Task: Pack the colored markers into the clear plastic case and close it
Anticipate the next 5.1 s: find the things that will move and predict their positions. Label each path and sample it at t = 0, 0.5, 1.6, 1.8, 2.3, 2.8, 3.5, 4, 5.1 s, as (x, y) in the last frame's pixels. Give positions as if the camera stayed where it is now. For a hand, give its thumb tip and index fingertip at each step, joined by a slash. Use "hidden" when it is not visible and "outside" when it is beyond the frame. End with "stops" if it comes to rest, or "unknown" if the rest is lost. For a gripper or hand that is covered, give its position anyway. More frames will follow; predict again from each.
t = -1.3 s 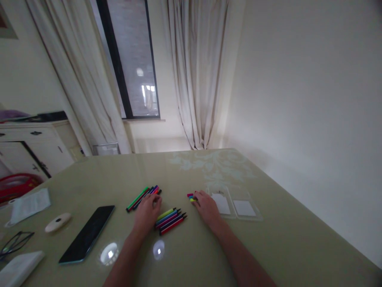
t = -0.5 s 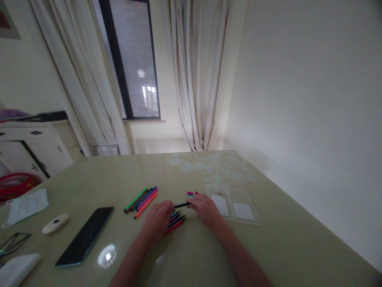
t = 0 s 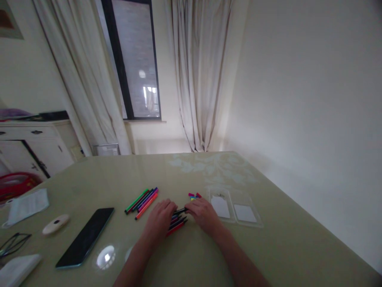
black marker: (179, 211) (162, 199) (166, 217) stops
orange marker: (147, 206) (147, 206) (163, 201) (183, 208) (179, 209) (164, 208) (161, 216) stops
pink marker: (147, 201) (147, 201) (147, 201) (147, 201) (147, 201) (147, 201) (147, 201) (177, 203) (162, 202)
black marker cap: (186, 210) (208, 192) (199, 198) hidden hidden hidden hidden hidden (201, 199)
orange marker cap: (156, 195) hidden (168, 197) (187, 209) (190, 207) (195, 205) (193, 201) stops
pink marker cap: hidden hidden hidden (156, 191) (156, 191) (156, 191) (156, 191) (182, 202) (204, 195)
left hand: (173, 208)/(174, 214) (162, 203)/(163, 206) (161, 202)/(162, 202) (176, 210)/(180, 210) (172, 212)/(175, 214) (164, 207)/(163, 212) (149, 203)/(148, 203) (170, 204)/(170, 205) (159, 204)/(157, 209)
right hand: (185, 211)/(184, 211) (204, 194)/(201, 194) (197, 200)/(195, 194) (187, 208)/(185, 205) (191, 206)/(190, 206) (195, 205)/(192, 202) (195, 200)/(193, 201) (184, 206)/(182, 198) (205, 193)/(203, 195)

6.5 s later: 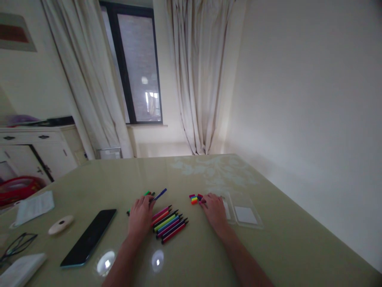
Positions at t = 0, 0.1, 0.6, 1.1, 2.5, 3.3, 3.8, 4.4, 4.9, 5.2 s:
dark blue marker: (158, 197) (164, 198) (176, 205) (178, 206) (180, 207) stops
dark blue marker cap: (164, 191) (171, 193) (185, 205) stops
left hand: (153, 201)/(153, 200) (158, 202)/(159, 201) (171, 206)/(173, 206) (173, 207)/(175, 207) (175, 209)/(177, 209) stops
right hand: (202, 202)/(200, 202) (200, 202)/(197, 198) (187, 209)/(185, 205) (189, 208)/(186, 204) (191, 206)/(186, 202) (190, 206)/(186, 202) (188, 208)/(185, 205) stops

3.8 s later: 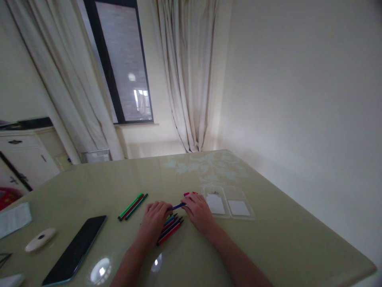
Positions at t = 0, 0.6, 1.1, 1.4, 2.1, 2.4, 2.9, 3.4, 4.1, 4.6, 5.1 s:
dark blue marker: (175, 207) (175, 208) (176, 208) (176, 207) (176, 208) (177, 208) (160, 205) (156, 215) stops
dark green marker: (137, 207) (137, 207) (137, 207) (137, 207) (137, 207) (137, 207) (137, 207) (138, 200) (151, 200) (172, 206) (173, 207)
dark blue marker cap: (182, 205) (182, 205) (183, 205) (183, 206) (183, 205) (189, 201) (198, 194) (191, 204) hidden hidden hidden
dark green marker cap: (146, 196) (146, 196) (146, 196) (146, 196) (146, 196) (146, 196) (146, 196) (145, 196) (159, 193) (179, 204) (179, 206)
left hand: (170, 210)/(172, 210) (170, 211)/(172, 210) (170, 211)/(172, 210) (170, 211)/(172, 210) (171, 211)/(172, 211) (173, 213)/(177, 210) (158, 207)/(161, 205) (142, 204)/(144, 201) (149, 203)/(150, 202) (170, 208)/(173, 206) (174, 210)/(175, 208)
right hand: (183, 206)/(180, 204) (183, 207)/(181, 204) (183, 207)/(181, 205) (183, 207)/(181, 205) (183, 206)/(182, 206) (179, 209)/(178, 208) (199, 193)/(196, 194) (193, 202)/(189, 203) (187, 202)/(185, 198) (181, 206)/(179, 203) (180, 207)/(177, 203)

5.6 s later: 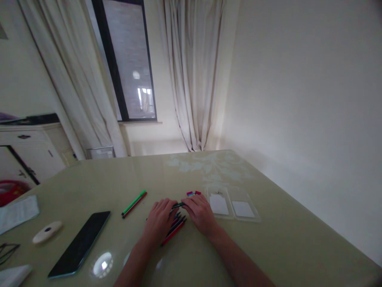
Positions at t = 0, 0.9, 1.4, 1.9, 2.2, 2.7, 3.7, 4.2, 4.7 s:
dark green marker: (178, 206) (179, 206) (150, 202) (148, 222) stops
brown marker: (135, 206) (135, 206) (135, 206) (135, 206) (141, 199) (143, 201) (176, 202) (177, 203) (179, 206)
dark green marker cap: (182, 204) (183, 204) (205, 188) (198, 199) hidden hidden hidden hidden hidden
brown marker cap: hidden hidden hidden (145, 194) (147, 195) (149, 196) (185, 201) (185, 202) hidden
left hand: (177, 208)/(177, 207) (176, 209)/(178, 208) (149, 202)/(150, 202) (139, 201)/(139, 197) (137, 204)/(136, 203) (140, 203)/(138, 205) (173, 205)/(174, 205) (174, 205)/(175, 206) (179, 211)/(182, 209)
right hand: (182, 206)/(181, 202) (182, 207)/(180, 203) (206, 189)/(202, 188) (199, 198)/(196, 198) (198, 200)/(197, 200) (198, 201)/(196, 201) (185, 203)/(184, 198) (186, 203)/(184, 198) (182, 207)/(179, 205)

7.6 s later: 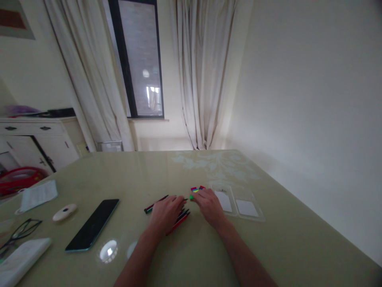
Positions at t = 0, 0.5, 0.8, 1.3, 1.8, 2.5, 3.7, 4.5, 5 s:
bright green marker: (183, 200) (154, 196) (147, 206) (149, 197) (154, 191) stops
red marker: (178, 224) (178, 224) (183, 217) (174, 209) (173, 211) (184, 198) (196, 224) (195, 238) (195, 238)
lime marker: (169, 215) (169, 215) (175, 210) (170, 203) hidden hidden (167, 203) stops
light blue marker: (171, 218) (171, 218) (177, 212) (171, 206) hidden hidden (167, 209) stops
purple marker: (174, 221) (174, 221) (179, 214) (172, 208) hidden hidden (168, 212) stops
bright green marker cap: (192, 199) (201, 195) (201, 195) (201, 195) (201, 195) hidden hidden hidden hidden
red marker cap: hidden hidden hidden hidden (203, 187) (199, 193) (205, 221) (208, 231) (208, 231)
left hand: (179, 201)/(179, 202) (154, 195)/(156, 193) (182, 210)/(171, 194) (179, 211)/(169, 190) (174, 212)/(171, 208) (183, 200)/(184, 200) (195, 222)/(195, 226) (161, 199)/(161, 201) (158, 197)/(158, 200)
right hand: (195, 197)/(193, 195) (200, 195)/(199, 195) (200, 194)/(200, 193) (204, 192)/(202, 192) (206, 183)/(205, 186) (199, 195)/(197, 193) (200, 193)/(196, 192) (195, 204)/(193, 203) (196, 202)/(193, 201)

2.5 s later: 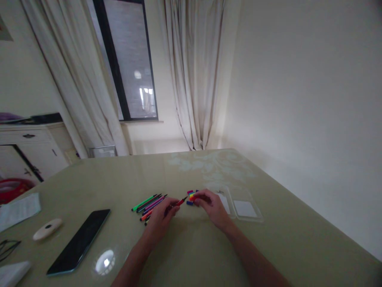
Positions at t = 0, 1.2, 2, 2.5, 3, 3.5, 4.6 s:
dark blue marker: (153, 204) (153, 204) (153, 204) (156, 202) (168, 200) (180, 203) (187, 233)
red marker: (178, 204) (193, 230) (193, 244) stops
dark blue marker cap: (190, 203) (190, 203) (191, 207) (191, 204) (194, 196) (191, 200) (200, 226)
red marker cap: (196, 196) (202, 225) (207, 236) stops
left hand: (178, 206)/(180, 205) (193, 228)/(192, 232) (157, 205)/(156, 208) (153, 203)/(154, 206) (164, 201)/(166, 200) (175, 206)/(178, 204) (160, 202)/(162, 204)
right hand: (195, 199)/(193, 197) (196, 197)/(193, 196) (192, 208)/(190, 207) (192, 206)/(189, 205) (193, 198)/(191, 196) (193, 199)/(190, 197) (197, 205)/(196, 206)

